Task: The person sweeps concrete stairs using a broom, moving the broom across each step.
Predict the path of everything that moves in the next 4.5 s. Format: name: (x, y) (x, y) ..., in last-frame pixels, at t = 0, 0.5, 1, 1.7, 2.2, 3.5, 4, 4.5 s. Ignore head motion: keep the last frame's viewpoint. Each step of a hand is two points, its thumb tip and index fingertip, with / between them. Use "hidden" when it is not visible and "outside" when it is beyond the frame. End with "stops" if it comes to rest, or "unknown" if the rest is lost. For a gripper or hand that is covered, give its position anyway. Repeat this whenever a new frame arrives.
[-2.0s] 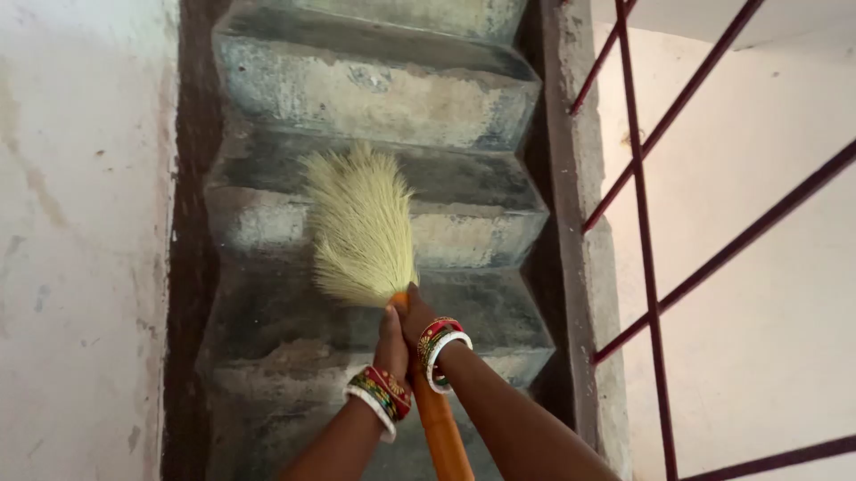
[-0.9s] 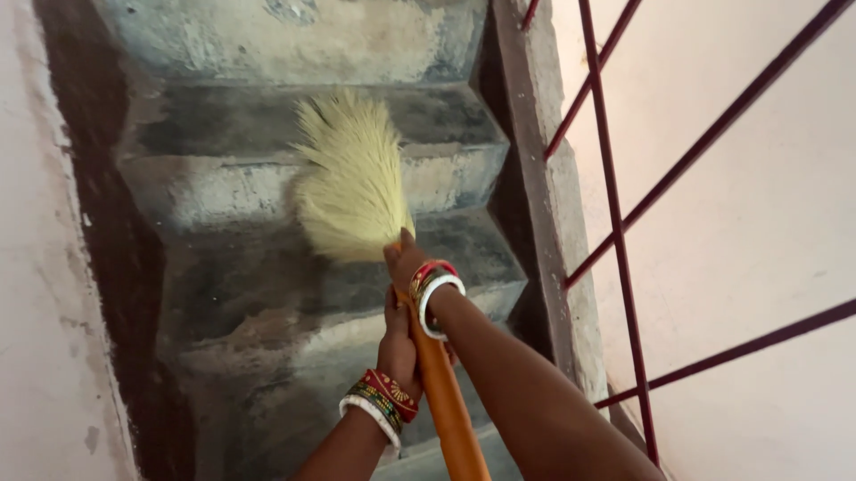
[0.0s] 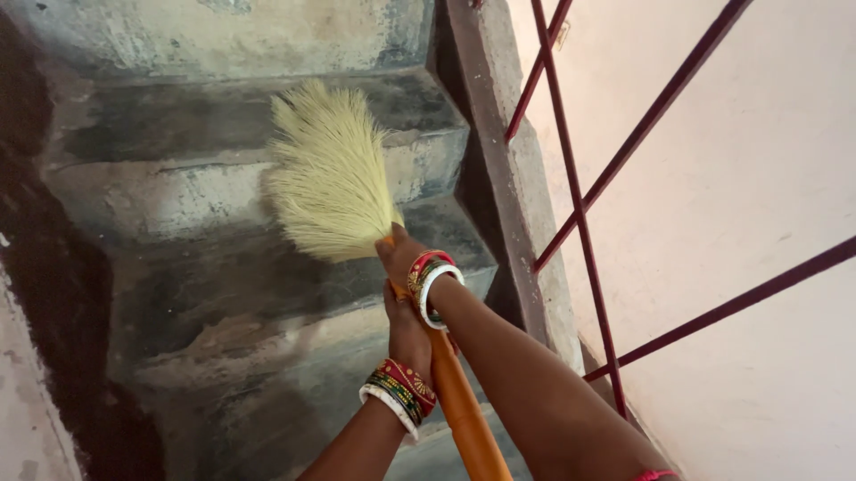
grass broom with orange handle: (373, 227) (429, 223) (413, 229) (432, 226) (475, 223) (438, 233) (394, 239) (391, 248)
left hand: (399, 284)/(400, 272) (440, 287)/(439, 270) (433, 286)/(434, 269) (451, 288)/(450, 275) (488, 282)/(486, 263) (453, 294)/(451, 279) (414, 302)/(417, 286) (414, 313)/(410, 295)
right hand: (379, 242)/(398, 222) (428, 234)/(441, 233) (415, 253)/(417, 249) (431, 240)/(444, 238) (474, 231)/(486, 235) (435, 245)/(451, 248) (397, 253)/(415, 251) (391, 262)/(408, 266)

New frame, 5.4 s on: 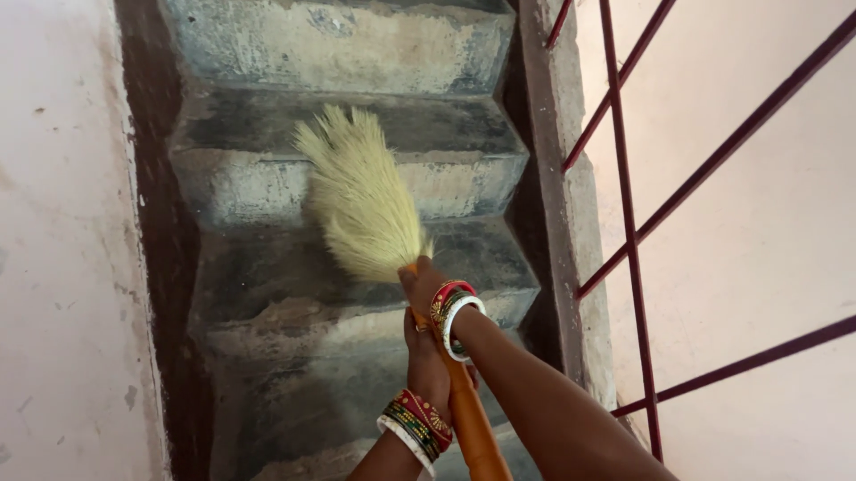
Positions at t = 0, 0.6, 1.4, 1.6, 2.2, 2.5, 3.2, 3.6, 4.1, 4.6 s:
grass broom with orange handle: (400, 257) (339, 270) (318, 281) (288, 289) (312, 282) (281, 279) (302, 263) (389, 282) (411, 273) (355, 261)
left hand: (423, 319)/(417, 304) (357, 331)/(357, 316) (337, 344)/(341, 330) (308, 351)/(309, 337) (334, 344)/(332, 334) (303, 355)/(301, 339) (324, 326)/(320, 315) (405, 343)/(402, 328) (441, 353)/(428, 338) (385, 327)/(373, 316)
right hand: (402, 270)/(418, 272) (336, 285)/(355, 284) (319, 295)/(340, 298) (287, 305)/(314, 302) (313, 295)/(333, 302) (276, 292)/(299, 295) (306, 275)/(328, 273) (393, 294)/(408, 299) (412, 287)/(423, 294) (351, 270)/(362, 273)

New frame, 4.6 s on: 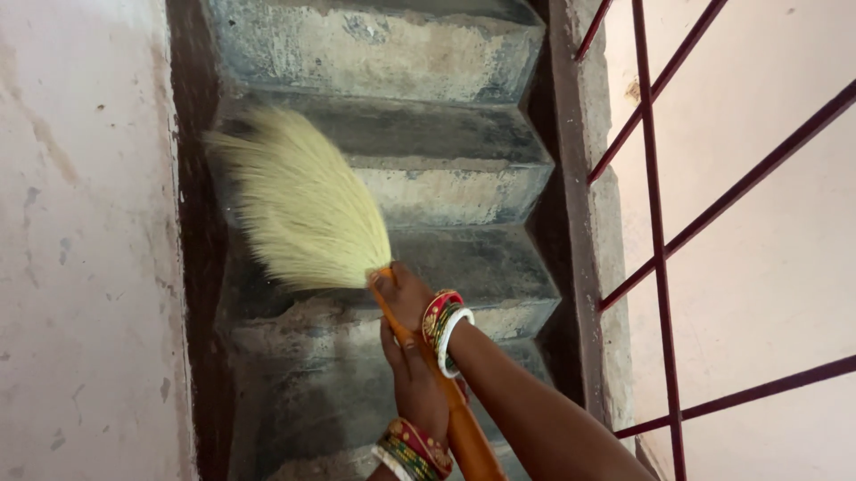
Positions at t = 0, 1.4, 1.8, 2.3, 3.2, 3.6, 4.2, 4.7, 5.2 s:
grass broom with orange handle: (372, 263) (433, 265) (439, 270) (433, 258) (453, 249) (530, 253) (505, 263) (579, 272) (508, 276)
left hand: (401, 331)/(388, 319) (458, 339)/(444, 325) (451, 334)/(444, 318) (434, 283)/(456, 281) (464, 288)/(469, 273) (535, 281)/(554, 281) (522, 303)/(524, 289) (584, 309)/(580, 295) (525, 319)/(515, 304)
right hand: (368, 271)/(377, 274) (440, 276)/(444, 282) (440, 280)/(443, 285) (435, 266)/(441, 272) (452, 261)/(463, 266) (531, 261)/(538, 267) (504, 271)/(510, 281) (575, 278)/(578, 285) (508, 287)/(512, 299)

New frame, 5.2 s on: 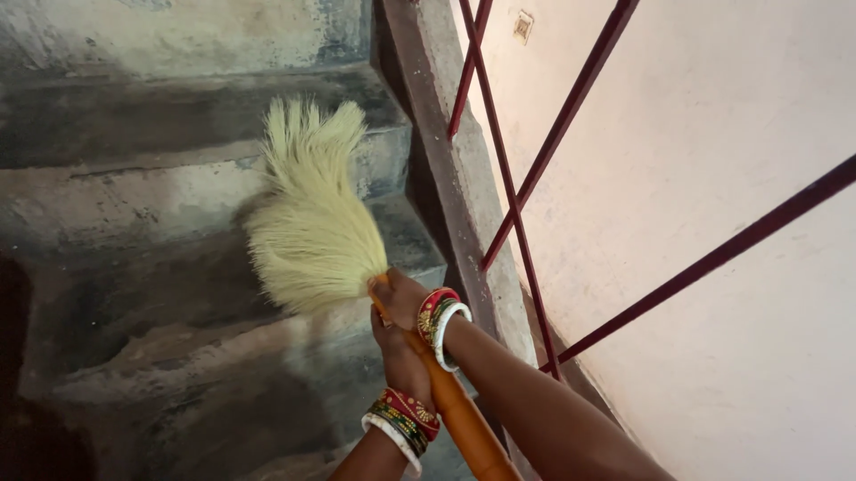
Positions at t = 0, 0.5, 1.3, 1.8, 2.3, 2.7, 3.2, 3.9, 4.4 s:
grass broom with orange handle: (368, 270) (395, 257) (218, 379) (205, 442) (236, 438) (329, 391) (301, 405) (377, 376) (370, 341)
left hand: (386, 315)/(380, 299) (405, 304)/(402, 284) (230, 427)/(243, 392) outside/(216, 445) outside/(253, 452) (329, 434)/(339, 415) (321, 472)/(317, 451) (393, 429)/(384, 412) (400, 419)/(384, 395)
right hand: (371, 282)/(384, 291) (399, 267)/(412, 277) (218, 396)/(249, 394) (210, 453)/(248, 450) (241, 446)/(266, 440) (338, 402)/(346, 409) (307, 417)/(323, 412) (386, 398)/(389, 385) (379, 360)/(386, 358)

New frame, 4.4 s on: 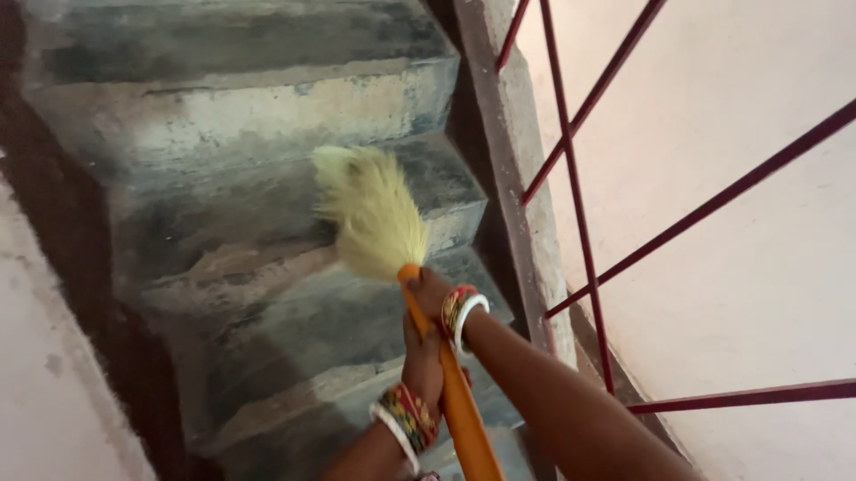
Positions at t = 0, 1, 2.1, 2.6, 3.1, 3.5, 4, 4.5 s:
grass broom with orange handle: (404, 262) (403, 247) (311, 275) (350, 286) (293, 294) (367, 284) (294, 286) (315, 293)
left hand: (430, 322)/(416, 305) (445, 287)/(433, 271) (286, 343)/(305, 372) (337, 362)/(347, 356) (291, 384)/(299, 367) (357, 367)/(362, 353) (293, 358)/(307, 352) (309, 331)/(316, 317)
right hand: (410, 281)/(415, 281) (429, 278)/(416, 291) (309, 291)/(299, 303) (354, 286)/(343, 302) (296, 298)/(300, 310) (371, 287)/(369, 301) (291, 289)/(299, 300) (311, 293)/(307, 315)

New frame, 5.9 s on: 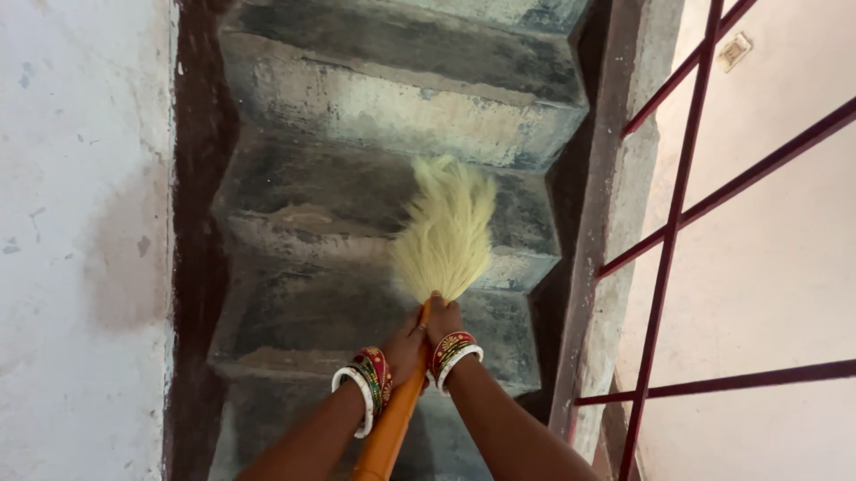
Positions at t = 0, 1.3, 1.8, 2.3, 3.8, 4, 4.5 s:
grass broom with orange handle: (436, 290) (351, 291) (294, 301) (355, 298) (317, 305) (359, 304) (448, 296)
left hand: (419, 326)/(428, 308) (332, 333)/(344, 317) (283, 342)/(290, 318) (341, 339)/(350, 318) (310, 355)/(316, 330) (351, 345)/(358, 325) (433, 334)/(440, 318)
right hand: (439, 291)/(432, 306) (348, 293)/(354, 305) (296, 299)/(307, 308) (356, 300)/(358, 312) (319, 308)/(327, 314) (360, 305)/(363, 314) (444, 299)/(444, 310)

